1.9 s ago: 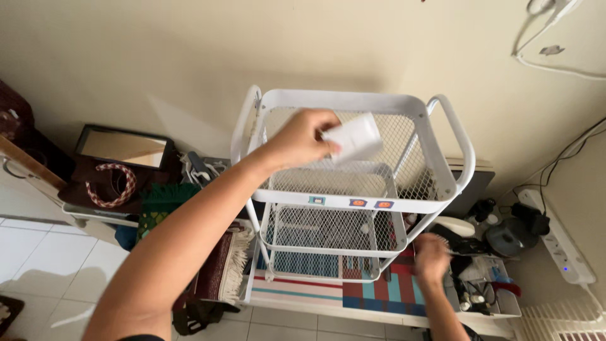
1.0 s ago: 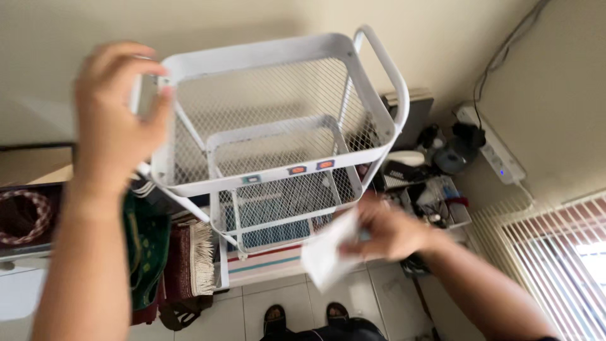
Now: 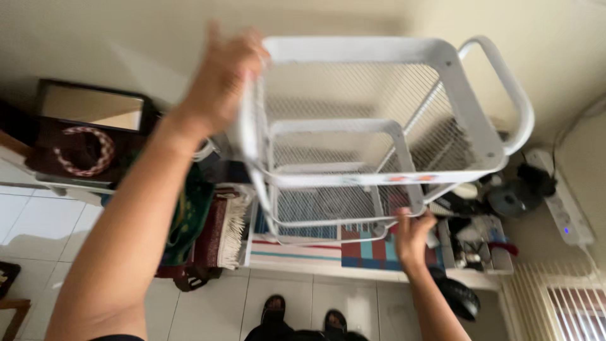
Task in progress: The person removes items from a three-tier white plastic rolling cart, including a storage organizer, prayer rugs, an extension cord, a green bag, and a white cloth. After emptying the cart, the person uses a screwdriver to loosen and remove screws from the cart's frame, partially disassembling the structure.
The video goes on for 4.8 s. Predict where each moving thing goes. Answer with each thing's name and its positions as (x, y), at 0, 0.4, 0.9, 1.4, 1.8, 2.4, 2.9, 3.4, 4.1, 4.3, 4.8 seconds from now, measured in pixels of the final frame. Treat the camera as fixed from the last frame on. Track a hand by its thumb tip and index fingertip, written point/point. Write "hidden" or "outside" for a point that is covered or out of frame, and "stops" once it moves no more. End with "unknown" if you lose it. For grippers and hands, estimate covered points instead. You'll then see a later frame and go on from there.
white three-tier mesh cart: (355, 147) (384, 167) (384, 178) (394, 181) (399, 173) (383, 176) (383, 171) (355, 166) (331, 213) (332, 210) (267, 191)
left hand: (241, 79)/(252, 81) (376, 138)/(344, 122) (420, 112)/(400, 88) (371, 175)/(347, 122) (342, 178)/(325, 137) (285, 139)/(291, 136) (326, 82)/(329, 94) (261, 101)/(272, 109) (265, 122)/(277, 122) (253, 128)/(267, 128) (237, 129)/(253, 129)
right hand: (403, 213)/(417, 209) (435, 186)/(440, 184) (438, 175)/(437, 175) (433, 161)/(429, 161) (435, 157)/(430, 158) (446, 179)/(435, 176) (451, 221)/(431, 222) (452, 235)/(438, 239) (395, 269)/(414, 247) (391, 271)/(409, 241) (371, 265)/(400, 224)

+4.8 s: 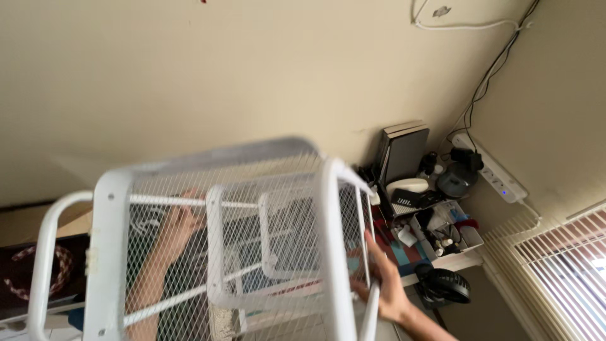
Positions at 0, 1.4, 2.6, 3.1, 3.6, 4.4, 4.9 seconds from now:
white three-tier mesh cart: (237, 246) (305, 193) (312, 186) (311, 183) (304, 191) (281, 220) (311, 204)
red-handled screwdriver: hidden hidden hidden (378, 234) (379, 249) (384, 255) (392, 245)
left hand: (189, 198)/(205, 192) (181, 186)/(183, 171) (314, 260)/(287, 258) (327, 262)/(296, 260) (335, 253)/(314, 253) (342, 249)/(323, 234) (352, 231)/(335, 222)
right hand: (355, 281)/(368, 232) (347, 272)/(370, 246) (371, 287)/(369, 283) (367, 245)/(370, 238) (369, 261)/(378, 252) (398, 271)/(393, 251) (404, 258)/(397, 237)

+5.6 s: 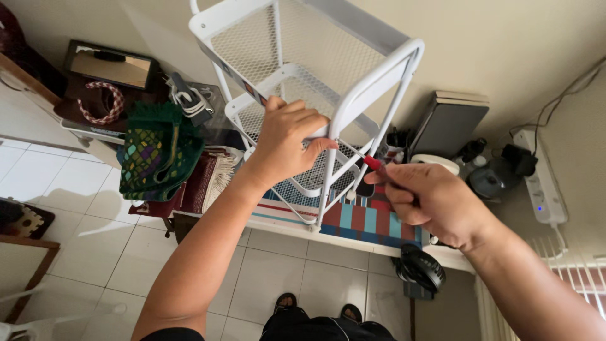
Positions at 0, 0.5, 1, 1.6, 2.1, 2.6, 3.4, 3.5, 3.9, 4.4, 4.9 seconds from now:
white three-tier mesh cart: (303, 99) (295, 95) (290, 101) (288, 102) (282, 104) stops
left hand: (342, 146)/(325, 131) (342, 143)/(330, 129) (344, 146)/(330, 133) (345, 148)/(334, 130) (342, 152)/(334, 131) (342, 150)/(334, 135) (334, 151)/(330, 139) (341, 133)/(326, 138) (325, 134)/(341, 131) (325, 135)/(343, 135) (325, 134)/(341, 136)
right hand: (394, 165)/(374, 184) (388, 175)/(385, 151) (391, 175)/(394, 161) (387, 173)/(404, 165) (381, 182)/(401, 169) (378, 185)/(391, 172) (399, 174)/(394, 175) (394, 176)/(394, 169) (382, 183)/(387, 164) (375, 181)/(383, 166) (372, 182)/(383, 172)

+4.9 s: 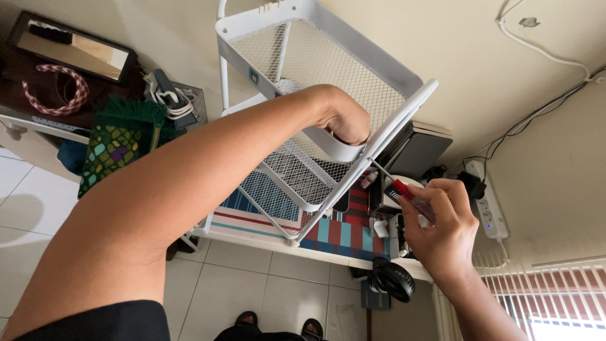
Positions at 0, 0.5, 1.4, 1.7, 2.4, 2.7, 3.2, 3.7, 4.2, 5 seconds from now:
red-handled screwdriver: (401, 188) (404, 190) (404, 192) (402, 195) (395, 170) (394, 180) (395, 180) (386, 190) (384, 177) (381, 177)
left hand: (350, 150)/(362, 153) (351, 151)/(360, 155) (346, 151)/(357, 158) (351, 153)/(358, 158) (354, 152)/(363, 154) (351, 154)/(358, 161) (345, 157)/(346, 164) (352, 153)/(346, 166) (356, 129)/(347, 136) (352, 136)/(354, 134)
right hand: (403, 196)/(414, 188) (406, 198)/(417, 192) (401, 202)/(416, 186) (402, 201)/(412, 194) (370, 165)/(372, 161) (371, 165)/(378, 166) (370, 168)/(376, 168) (368, 169)/(378, 175) (367, 168)/(375, 170) (369, 164)/(382, 167)

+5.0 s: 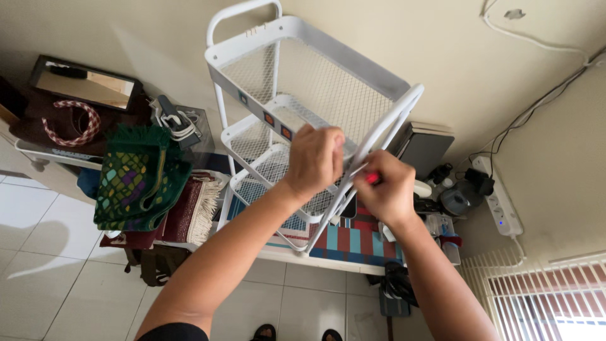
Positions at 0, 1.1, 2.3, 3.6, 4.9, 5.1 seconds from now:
white three-tier mesh cart: (301, 131) (301, 127) (301, 127) (301, 127) (306, 127) (308, 113)
red-handled screwdriver: (371, 177) (416, 187) (365, 268) hidden (403, 183) (397, 159)
left hand: (339, 141)/(340, 138) (324, 171)/(341, 166) (346, 254)/(350, 252) (289, 280)/(286, 273) (339, 215)/(322, 190) (341, 205)/(337, 188)
right hand: (359, 166)/(371, 167) (405, 195)/(391, 191) (349, 262)/(343, 267) (349, 225)/(350, 225) (391, 184)/(395, 174) (383, 155)/(378, 157)

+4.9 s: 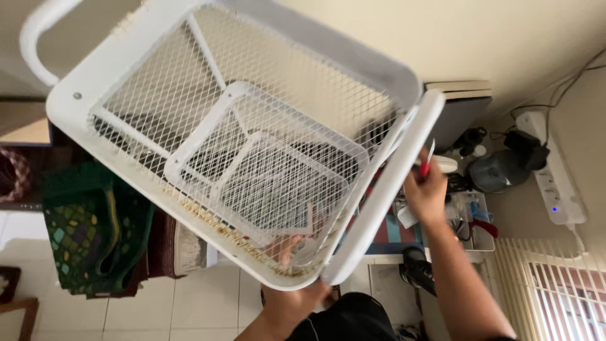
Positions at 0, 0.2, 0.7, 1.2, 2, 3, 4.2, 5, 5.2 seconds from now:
white three-tier mesh cart: (251, 156) (241, 146) (244, 160) (241, 163) (227, 161) (231, 157) (221, 154) (220, 203) (220, 194)
red-handled screwdriver: (424, 170) (411, 150) (386, 190) (417, 218) (424, 229) (443, 219) (447, 209) (439, 215) (449, 220)
left hand: (328, 273)/(299, 241) (328, 263)/(318, 241) (282, 282)/(276, 272) (372, 276)/(335, 237) (374, 183)/(383, 174) (393, 176)/(400, 156) (393, 173)/(400, 157) (377, 215)/(342, 146) (415, 190)/(355, 184)
right hand: (407, 172)/(412, 155) (389, 148)/(381, 149) (369, 188)/(366, 191) (418, 237)/(424, 212) (432, 250)/(435, 224) (462, 247)/(474, 229) (459, 229)/(461, 204) (455, 238)/(446, 225) (462, 243)/(466, 221)

